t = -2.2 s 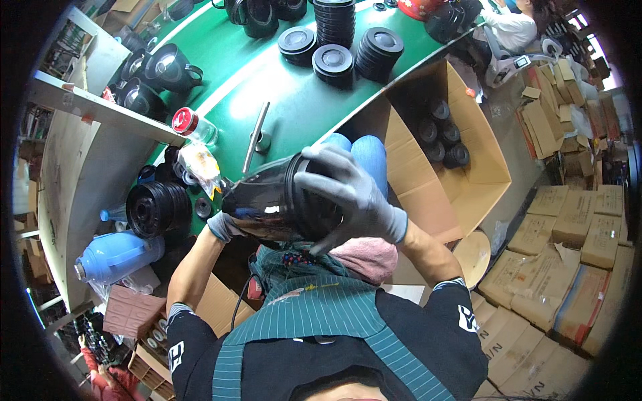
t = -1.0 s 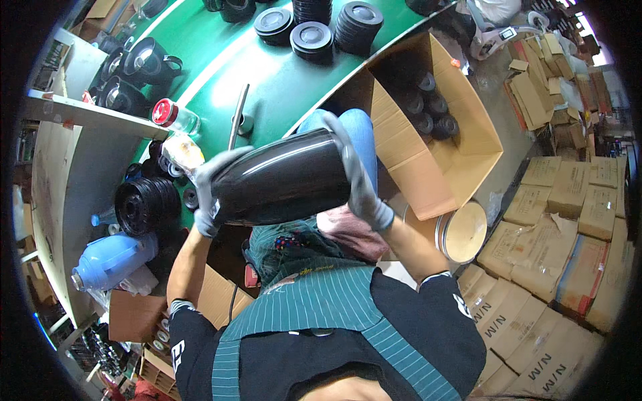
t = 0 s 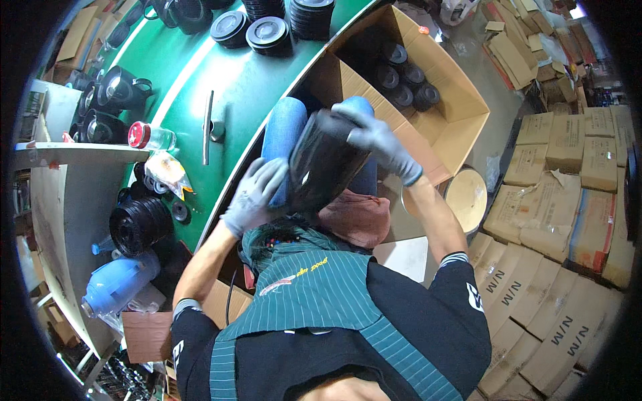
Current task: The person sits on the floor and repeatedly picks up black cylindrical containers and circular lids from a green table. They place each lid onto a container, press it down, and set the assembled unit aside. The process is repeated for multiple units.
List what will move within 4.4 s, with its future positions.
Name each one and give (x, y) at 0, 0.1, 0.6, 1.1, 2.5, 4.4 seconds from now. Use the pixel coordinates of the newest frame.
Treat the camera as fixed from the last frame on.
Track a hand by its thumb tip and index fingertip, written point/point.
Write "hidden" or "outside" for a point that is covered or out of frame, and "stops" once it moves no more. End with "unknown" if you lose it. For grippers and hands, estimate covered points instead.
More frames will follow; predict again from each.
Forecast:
black thermos jug: (321, 165) (324, 187) (163, 25) stops
black round lid: (339, 124) (328, 152) (297, 195) (297, 195) (297, 195) hidden
metal T-handle wrench: (211, 128) (211, 128) (302, 144) (284, 153) (296, 149) (230, 127)
pink cloth: (357, 218) (357, 218) (357, 218) (357, 218) hidden (342, 230)
left hand: (282, 203)/(289, 168) (253, 177)/(246, 145) (285, 155)/(291, 129) (347, 200)/(327, 142) (311, 78)/(327, 95) (199, 36)/(201, 22)
right hand: (344, 138)/(335, 112) (337, 172)/(323, 128) (368, 140)/(333, 121) (269, 129)/(252, 138) (311, 223)/(300, 192) (357, 233)/(391, 198)

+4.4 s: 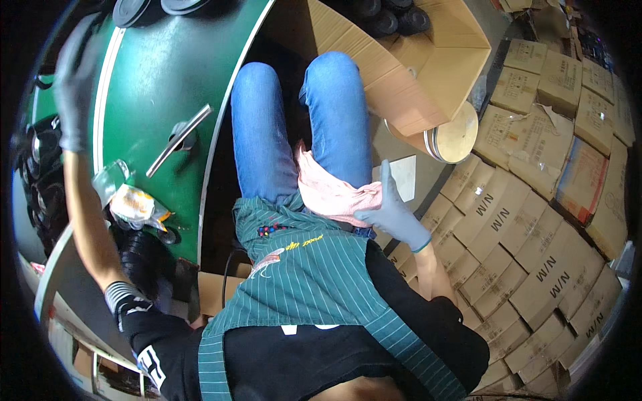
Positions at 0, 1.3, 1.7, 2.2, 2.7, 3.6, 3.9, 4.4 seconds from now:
pink cloth: (336, 195) (351, 138) (338, 152) stops
stack of black lids: (381, 22) (381, 22) (381, 22) (381, 22) (376, 17) (380, 28) (409, 30) (194, 14)
left hand: (90, 56)/(85, 38) (338, 142)/(318, 111) (356, 126)/(357, 93) (333, 158)/(322, 134) (307, 167)/(289, 147) (331, 156)/(325, 130) (328, 149)/(321, 120) (196, 23)/(137, 32)
right hand: (356, 210)/(386, 161) (414, 282)/(408, 262) (389, 154)/(370, 118) (381, 21)/(377, 37) (378, 25)/(370, 29) (393, 30)/(381, 27) (428, 35)/(411, 26) (214, 4)/outside

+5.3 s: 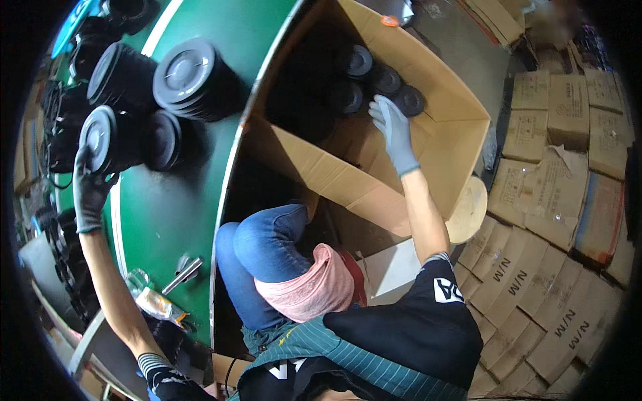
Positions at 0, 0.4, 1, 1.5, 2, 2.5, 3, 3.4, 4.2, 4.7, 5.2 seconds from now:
stack of black lids: (114, 139) (101, 157) (97, 145) stops
stack of black lids: hidden (308, 126) (311, 131) (323, 128) (264, 163) (137, 169) (141, 143) stops
black round lid: hidden hidden hidden hidden hidden hidden hidden hidden (327, 109) (175, 74) (177, 76)
left hand: (85, 156)/(95, 143) (93, 186)/(76, 160) (297, 172)/(305, 141) (325, 147)/(319, 154) (261, 199)/(226, 166) (125, 193)/(131, 178) (109, 164)/(116, 153) (131, 187)/(96, 167) (137, 225)/(133, 209) (152, 204)/(151, 185) (269, 273)/(264, 271)
right hand: (384, 101)/(374, 98) (360, 109)/(351, 120) (313, 134)/(313, 125) (323, 133)/(322, 119) (286, 155)/(274, 144) (174, 133)/(195, 143) (216, 184)/(231, 200) (319, 148)/(323, 143) (343, 143)/(346, 115) (196, 87)/(183, 77) (352, 134)/(353, 127)

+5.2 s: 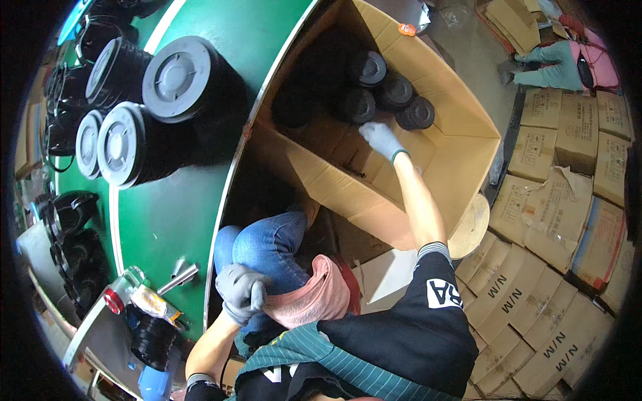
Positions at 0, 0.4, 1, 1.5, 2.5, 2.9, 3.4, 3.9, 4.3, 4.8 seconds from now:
stack of black lids: (291, 106) (291, 106) (296, 109) (321, 116) (192, 219) (184, 218) stops
black thermos jug: (72, 213) (72, 213) (72, 213) (72, 213) (72, 213) (72, 213) (61, 244) (192, 365) (214, 334) (215, 307)
black round lid: hidden hidden hidden hidden (174, 228) (164, 231) (164, 231) (164, 231) (164, 231) (168, 216)
left hand: (268, 283)/(263, 280) (269, 284)/(268, 276) (303, 124)/(292, 104) (323, 129)/(320, 119) (195, 248)/(170, 230) (101, 229)/(77, 223) (75, 262)/(65, 259) (164, 382)/(147, 381) (211, 319)/(208, 297) (218, 318)/(206, 299)
right hand: (358, 140)/(359, 132) (324, 145)/(323, 142) (297, 121)/(302, 109) (341, 125)/(338, 120) (216, 169)/(239, 164) (238, 150)/(256, 154) (189, 323)/(161, 296) (233, 379)/(223, 386) (253, 387)/(240, 393) (180, 235)/(150, 199)

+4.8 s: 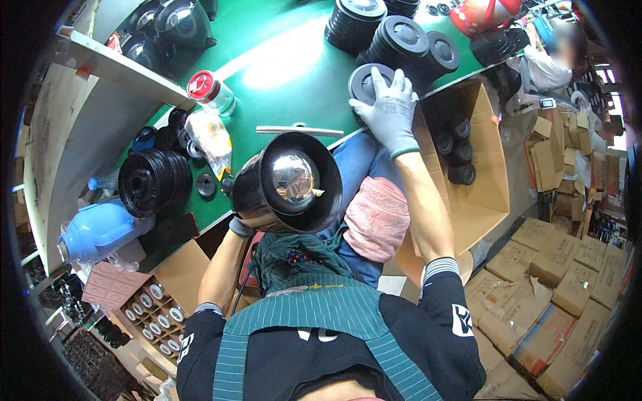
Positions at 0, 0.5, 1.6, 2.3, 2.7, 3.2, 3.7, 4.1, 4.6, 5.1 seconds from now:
metal T-handle wrench: (299, 130) (299, 130) (299, 130) (299, 130) (299, 130) (299, 130) (299, 130) (299, 130) (380, 205) (367, 220)
black thermos jug: (286, 185) (302, 200) (340, 224) (336, 230) (337, 250) (343, 274) (390, 269) (368, 253) stops
black round lid: (372, 85) (354, 198) (399, 240) (399, 241) (402, 254) (403, 297) (436, 266) (368, 223) (361, 235) (361, 235)
left hand: (283, 195)/(285, 172) (286, 201)/(293, 181) (286, 191)/(300, 173) (263, 192)/(279, 175) (287, 202)/(294, 178) (313, 222)/(322, 201) (339, 223)/(350, 198) (306, 179)/(316, 158) (368, 225)/(386, 197) (360, 207)/(361, 174)
right hand: (352, 103)/(376, 67) (348, 247)/(357, 178) (385, 277)/(403, 201) (387, 288)/(417, 198) (402, 255)/(426, 198) (376, 330)/(429, 262) (453, 264)/(437, 210) (364, 243)/(365, 199) (442, 189)/(413, 163) (376, 204)/(384, 198)

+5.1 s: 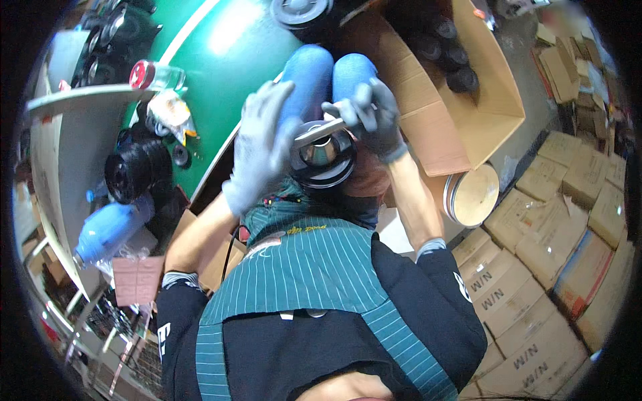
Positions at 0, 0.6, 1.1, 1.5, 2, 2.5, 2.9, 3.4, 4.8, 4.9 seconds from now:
metal T-handle wrench: (321, 136) (328, 146) (215, 68) (210, 76) stops
black thermos jug: (323, 186) (323, 186) (314, 188) (311, 84) outside outside stops
black round lid: (323, 163) (323, 163) (314, 155) (379, 42) hidden hidden hidden hidden hidden hidden
black thermos jug: hidden hidden hidden (109, 6) (109, 6) outside hidden (153, 67) (220, 121) (217, 121)
black round lid: (300, 8) (300, 8) (300, 8) (300, 8) (300, 8) (300, 8) (300, 8) (300, 8) (245, 80) (259, 95)
left hand: (296, 121)/(289, 86) (410, 110)/(397, 134) (215, 86)/(221, 82) (242, 117)/(207, 91) outside outside unknown
right hand: (335, 118)/(343, 109) (273, 229)/(278, 210) (322, 196)/(324, 138) (377, 84)/(373, 55) (153, 63)/(154, 46) outside (156, 12)/outside (227, 98)/(207, 70) (261, 138)/(243, 63) (273, 164)/(249, 86)

